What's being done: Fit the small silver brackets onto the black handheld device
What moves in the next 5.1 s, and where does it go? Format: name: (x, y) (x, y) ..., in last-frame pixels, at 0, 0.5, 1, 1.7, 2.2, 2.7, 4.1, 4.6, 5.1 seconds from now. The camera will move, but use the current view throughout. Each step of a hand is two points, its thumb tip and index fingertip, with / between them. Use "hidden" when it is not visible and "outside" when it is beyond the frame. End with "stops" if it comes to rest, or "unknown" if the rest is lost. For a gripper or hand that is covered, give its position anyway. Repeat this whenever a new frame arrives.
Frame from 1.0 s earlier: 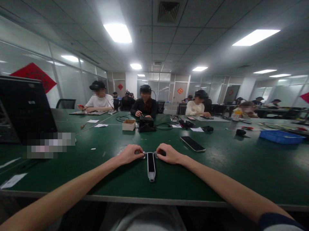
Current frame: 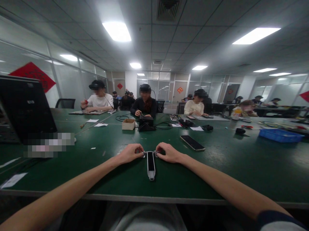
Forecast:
black and silver handheld device: (151, 165) (151, 165) (151, 165) (151, 165) (155, 161) (170, 135) stops
small silver bracket: (144, 155) (143, 154) (144, 154) (143, 153) (143, 151) (164, 132) stops
left hand: (144, 154)/(143, 153) (145, 154)/(143, 152) (144, 154)/(143, 153) (144, 154)/(143, 152) (140, 148)/(138, 148) (141, 152)/(140, 152) stops
right hand: (158, 154)/(157, 152) (157, 154)/(157, 154) (157, 153)/(157, 152) (157, 152)/(157, 151) (149, 154)/(150, 146) (167, 133)/(167, 128) unknown

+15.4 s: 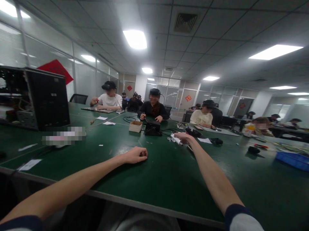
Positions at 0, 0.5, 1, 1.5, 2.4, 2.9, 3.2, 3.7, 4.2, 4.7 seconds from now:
black and silver handheld device: (177, 139) (154, 158) (149, 160) (149, 162) stops
small silver bracket: (169, 139) (169, 139) hidden hidden hidden (165, 137) (164, 137) (164, 138) (159, 138) (159, 138)
small silver bracket: hidden (175, 139) (175, 139) hidden hidden hidden hidden hidden (162, 144) (164, 144)
left hand: (147, 158)/(147, 158) (145, 150)/(145, 148) (143, 150)/(145, 151) (144, 151)/(148, 151) stops
right hand: (175, 136)/(176, 137) (149, 157)/(151, 156) (150, 140)/(157, 140) (168, 137)/(179, 138) (163, 137)/(168, 135) (165, 138)/(166, 137) (164, 137)/(166, 137) (165, 139)/(166, 138) (161, 143)/(160, 141) (172, 137)/(172, 138)

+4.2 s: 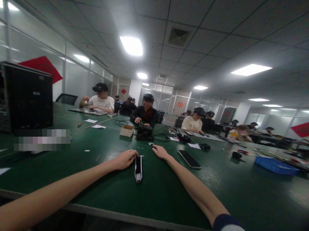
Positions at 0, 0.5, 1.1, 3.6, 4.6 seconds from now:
right hand: (153, 149)/(152, 147) (164, 143)/(164, 144) (162, 145)/(162, 144) (167, 149)/(165, 145) (156, 146)/(155, 147)

